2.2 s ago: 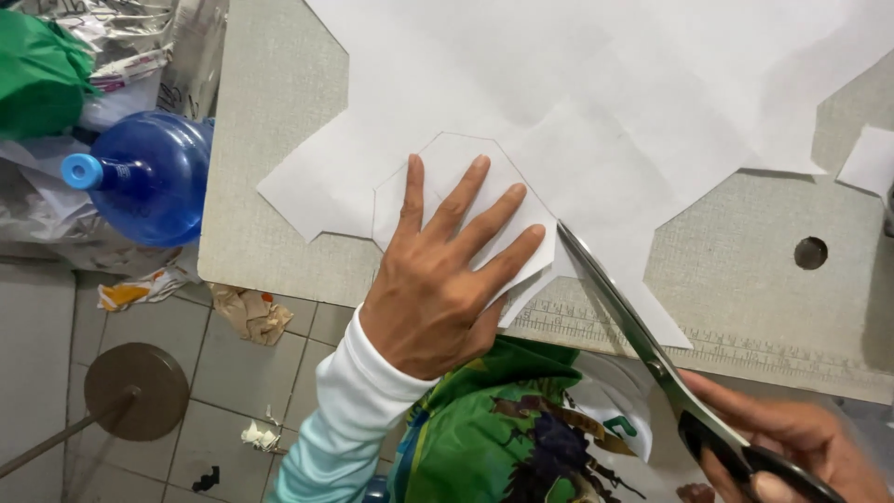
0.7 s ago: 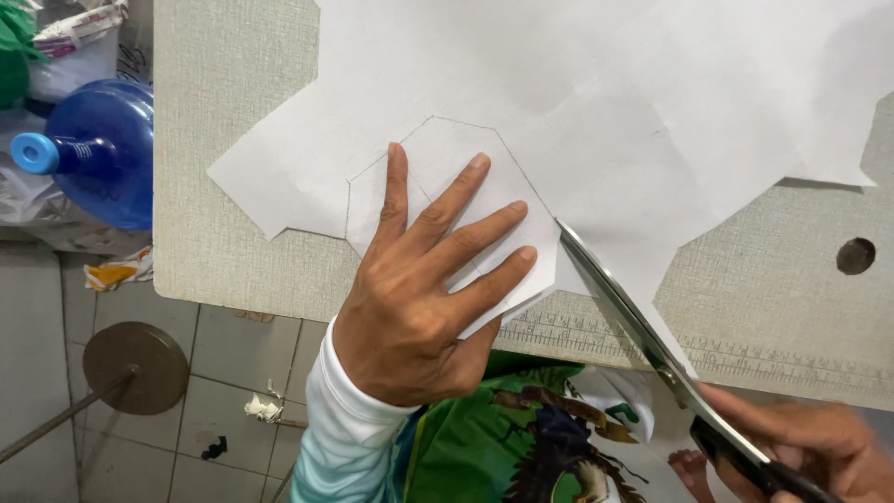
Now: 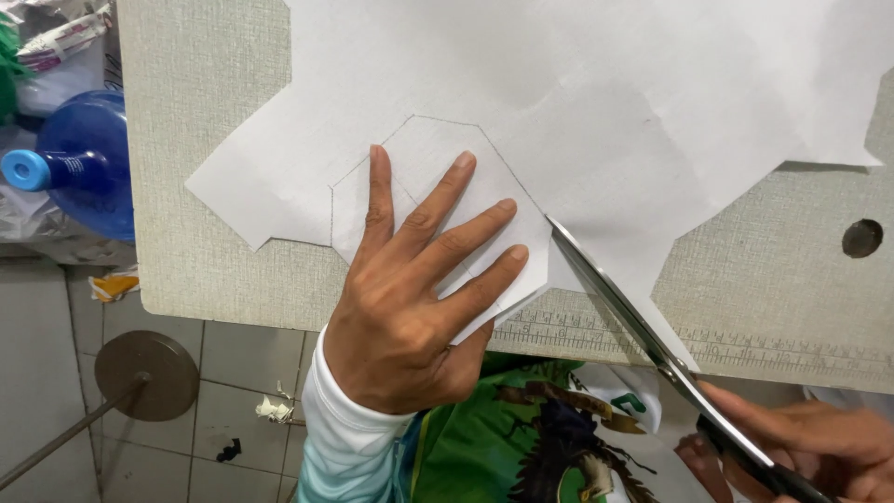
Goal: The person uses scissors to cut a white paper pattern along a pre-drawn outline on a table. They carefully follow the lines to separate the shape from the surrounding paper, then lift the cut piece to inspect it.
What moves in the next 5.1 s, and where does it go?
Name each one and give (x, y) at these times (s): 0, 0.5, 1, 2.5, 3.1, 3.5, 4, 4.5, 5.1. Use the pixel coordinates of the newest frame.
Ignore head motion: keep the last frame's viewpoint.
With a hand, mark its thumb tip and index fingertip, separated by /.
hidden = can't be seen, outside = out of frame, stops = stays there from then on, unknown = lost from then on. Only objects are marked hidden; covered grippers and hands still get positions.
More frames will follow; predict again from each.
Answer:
black-handled metal scissors: (676, 372) (680, 373) (681, 370) (673, 361) (663, 353) (666, 355) (657, 343) stops
right hand: (827, 485)/(736, 431) (792, 471)/(715, 382) (795, 465)/(712, 384) (771, 489)/(703, 366) (745, 490)/(690, 358) (737, 486)/(694, 359) (725, 469)/(682, 344) (722, 473)/(693, 352) (725, 475)/(684, 349)

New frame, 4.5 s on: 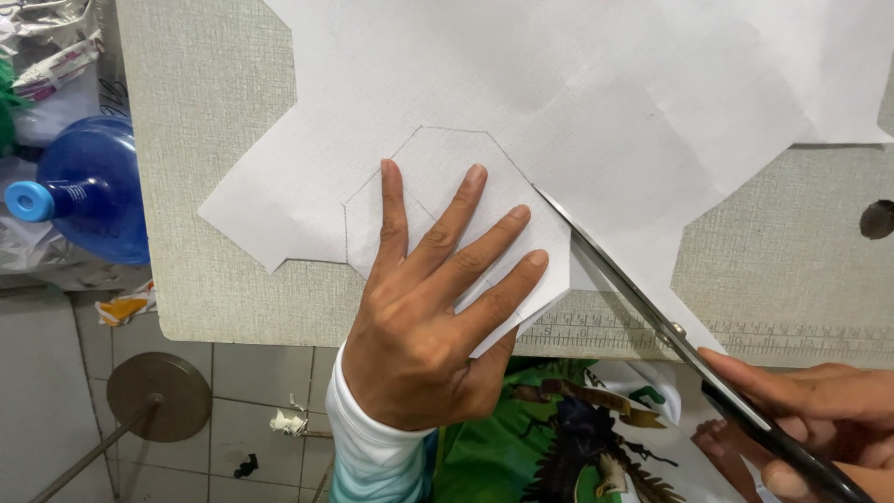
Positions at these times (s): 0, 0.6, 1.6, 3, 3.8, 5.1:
black-handled metal scissors: (675, 337) (675, 336) (659, 325) (651, 313) (639, 313) (627, 302)
right hand: (753, 465)/(713, 344) (758, 468)/(705, 342) (737, 456)/(687, 329) (727, 451)/(680, 321) (710, 448)/(675, 321) (685, 428)/(658, 312)

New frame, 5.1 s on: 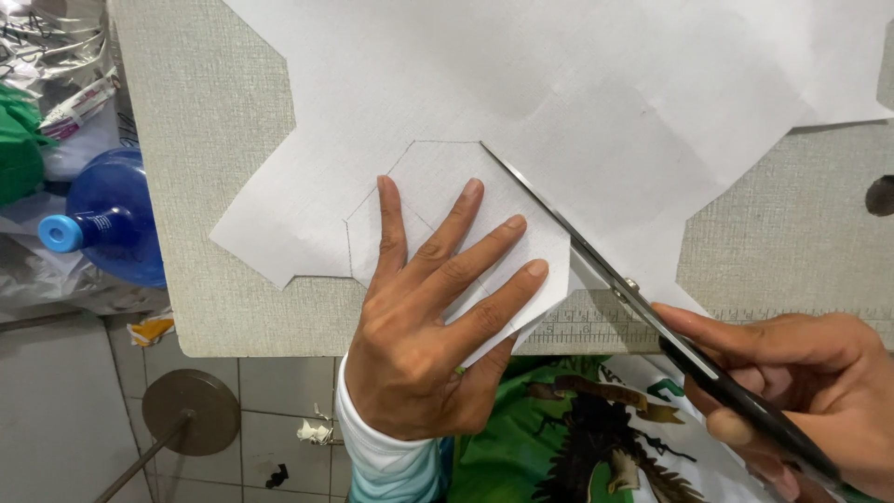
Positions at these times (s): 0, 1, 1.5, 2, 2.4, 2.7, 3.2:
black-handled metal scissors: (629, 296) (851, 320) (829, 338) (867, 316) (880, 307) (871, 317) (775, 392)
large white paper sheet with drawn outline: (522, 120) (523, 112) (523, 112) (523, 112) (517, 32) (551, 55) (574, 79)
left hand: (516, 312)/(544, 272) (650, 429)/(651, 376) unknown
right hand: (694, 420)/(661, 304) (881, 470)/(856, 345) (862, 480)/(830, 348) (882, 453)/(875, 338) (868, 437)/(873, 320) (863, 450)/(887, 337) (878, 495)/(808, 415)

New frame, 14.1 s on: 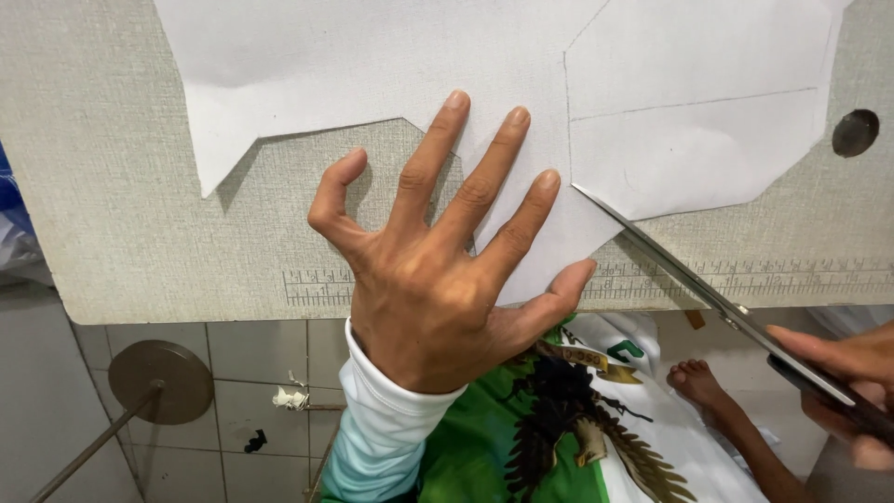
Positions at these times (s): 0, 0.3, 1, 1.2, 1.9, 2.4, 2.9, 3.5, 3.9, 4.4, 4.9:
black-handled metal scissors: hidden (713, 332) (687, 376) (691, 371) (681, 370) (681, 370) (683, 368) (688, 363) (690, 366) stops
large white paper sheet with drawn outline: (496, 63) (490, 64) (504, 93) (507, 93) (509, 93) (512, 92) stops
left hand: (598, 251)/(550, 184) (598, 252)/(564, 175) (623, 273)/(597, 218) (631, 278)/(599, 217) (634, 275)/(606, 214) (632, 272)/(609, 212) (636, 274)/(609, 212) (638, 271)/(613, 209) stops

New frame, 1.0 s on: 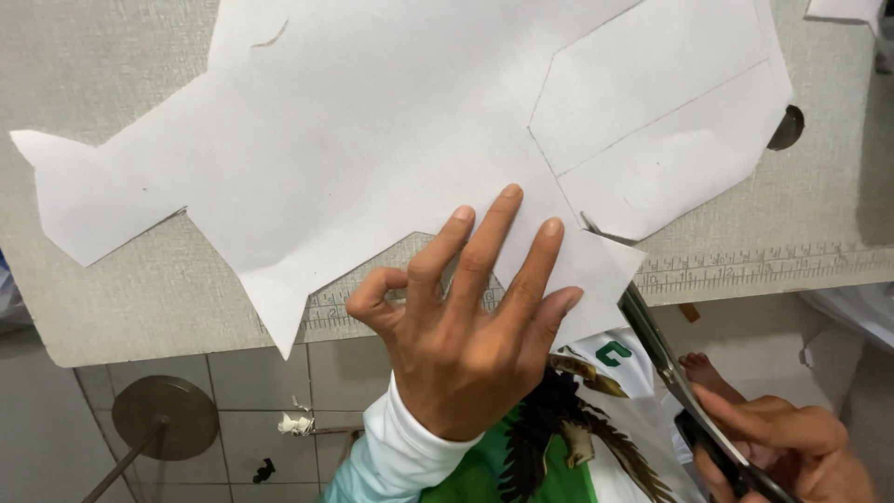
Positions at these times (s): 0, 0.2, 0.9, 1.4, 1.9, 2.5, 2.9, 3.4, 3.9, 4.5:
left hand: (581, 279)/(554, 228) (589, 283)/(555, 227) (590, 281)/(561, 224) (587, 277)/(562, 222) stops
right hand: (777, 464)/(709, 399) (770, 467)/(699, 384) (703, 488)/(684, 382) (701, 482)/(684, 379) (685, 490)/(687, 377) (697, 482)/(688, 376) (696, 498)/(700, 380) (704, 499)/(697, 384) (703, 496)/(691, 384) (686, 471)/(686, 378)

